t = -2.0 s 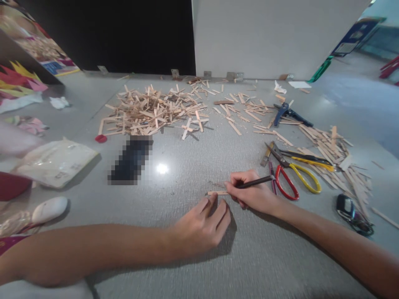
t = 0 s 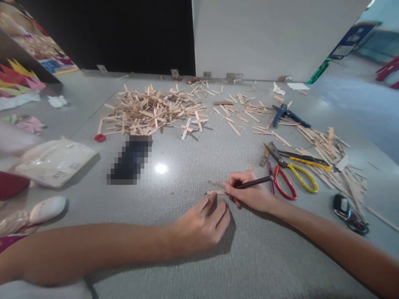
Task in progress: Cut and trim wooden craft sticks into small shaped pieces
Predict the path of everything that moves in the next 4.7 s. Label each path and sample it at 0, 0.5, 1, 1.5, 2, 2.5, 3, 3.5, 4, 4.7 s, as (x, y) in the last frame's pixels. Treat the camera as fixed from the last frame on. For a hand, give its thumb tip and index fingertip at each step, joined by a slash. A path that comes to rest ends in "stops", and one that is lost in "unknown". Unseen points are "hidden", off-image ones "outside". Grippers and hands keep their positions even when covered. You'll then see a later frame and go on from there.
black pen: (249, 183) (246, 182) (246, 182) (247, 182) (248, 181) (248, 181) (253, 176) (227, 168) (221, 161) (221, 161)
wooden craft stick: (218, 193) (217, 193) (217, 192) (218, 192) (217, 192) (218, 192) (226, 193) (225, 196) (225, 194) (226, 190)
left hand: (224, 217)/(225, 207) (224, 217)/(225, 208) (224, 217)/(225, 207) (224, 217)/(224, 207) (223, 217)/(224, 207) (223, 217)/(224, 208) (219, 217)/(227, 202) (223, 221)/(234, 209) (225, 221)/(232, 207) (225, 218)/(231, 202)
right hand: (218, 184)/(233, 196) (214, 184)/(231, 197) (215, 185)/(232, 197) (218, 186)/(234, 197) (220, 186)/(236, 195) (221, 186)/(238, 195) (224, 173)/(234, 182) (250, 162)/(237, 156) (266, 154)/(258, 160) (246, 157)/(252, 164)

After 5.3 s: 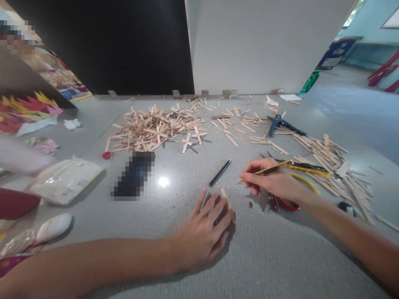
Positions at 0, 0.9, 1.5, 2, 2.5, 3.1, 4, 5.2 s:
slim yellow craft knife: (267, 170) (260, 203) (258, 208) (258, 214) (257, 221) (261, 222) (269, 217) (259, 212)
left hand: (227, 232)/(233, 213) (230, 238)/(235, 213) (231, 239)/(241, 212) (232, 241)/(243, 215) (230, 239)/(242, 214) (228, 239)/(242, 212) (228, 240)/(243, 212) (231, 241)/(244, 212)
right hand: (233, 179)/(243, 184) (231, 193)/(240, 207) (230, 197)/(245, 211) (233, 198)/(247, 214) (234, 203)/(241, 219) (236, 203)/(247, 220) (240, 197)/(248, 217) (234, 197)/(247, 214)

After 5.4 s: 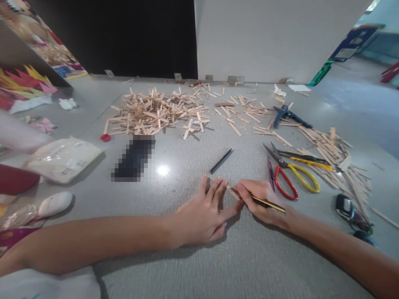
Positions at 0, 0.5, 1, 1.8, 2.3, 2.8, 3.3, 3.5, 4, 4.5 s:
slim yellow craft knife: (261, 201) (263, 201) (265, 201) (260, 198) (260, 200) (261, 199) (262, 200) (263, 200) (272, 200) (264, 196)
right hand: (235, 186)/(247, 203) (237, 188)/(246, 205) (242, 186)/(244, 204) (233, 185)/(245, 201) (234, 184)/(246, 201) (235, 184)/(245, 201) (236, 187)/(250, 203) (236, 187)/(249, 203) (244, 186)/(251, 207) (234, 182)/(247, 200)

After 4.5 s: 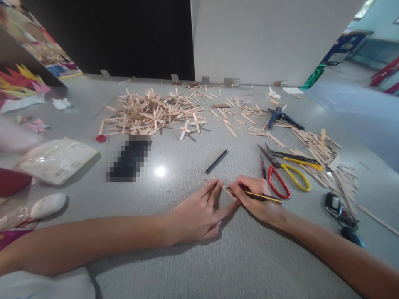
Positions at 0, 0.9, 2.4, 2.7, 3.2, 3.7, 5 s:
wooden craft stick: (227, 190) (226, 188) (226, 191) (226, 191) (226, 191) (220, 207) (220, 194)
slim yellow craft knife: (257, 195) (251, 193) (256, 205) (256, 203) (268, 193) (240, 176) (237, 172)
slim maroon craft knife: (263, 169) (263, 169) (263, 169) (263, 169) (263, 169) (263, 169) (234, 196)
left hand: (222, 225)/(238, 199) (218, 223)/(227, 206) (220, 223)/(220, 196) (218, 223)/(219, 197) (218, 221)/(220, 204) (209, 194)/(217, 200) (209, 192)/(202, 204)
right hand: (228, 182)/(241, 199) (225, 183)/(242, 198) (231, 189)/(244, 205) (231, 188)/(243, 205) (242, 176)/(240, 184) (249, 173)/(236, 158) (251, 201)/(231, 193)

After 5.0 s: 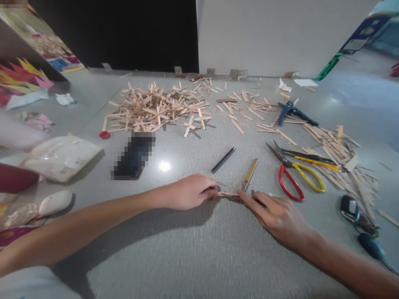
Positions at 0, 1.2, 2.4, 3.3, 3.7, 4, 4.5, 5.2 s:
wooden craft stick: (227, 194) (226, 192) (225, 192) (230, 166) (220, 163) (225, 163) (227, 167) (228, 166)
slim maroon craft knife: (244, 200) (237, 197) (235, 197) (241, 183) (232, 185) (238, 182) stops
left hand: (215, 192)/(208, 205) (212, 194)/(212, 202) (208, 198)/(213, 204) (228, 186)/(219, 158) (219, 176)/(216, 188) (216, 176)/(209, 189) (214, 184)/(211, 192) (212, 184)/(212, 191)
right hand: (259, 203)/(238, 194) (249, 194)/(245, 199) (239, 195)/(238, 197) (236, 184)/(235, 193) (230, 194)/(225, 199) (240, 190)/(236, 202) (231, 194)/(241, 208) (230, 191)/(244, 203)

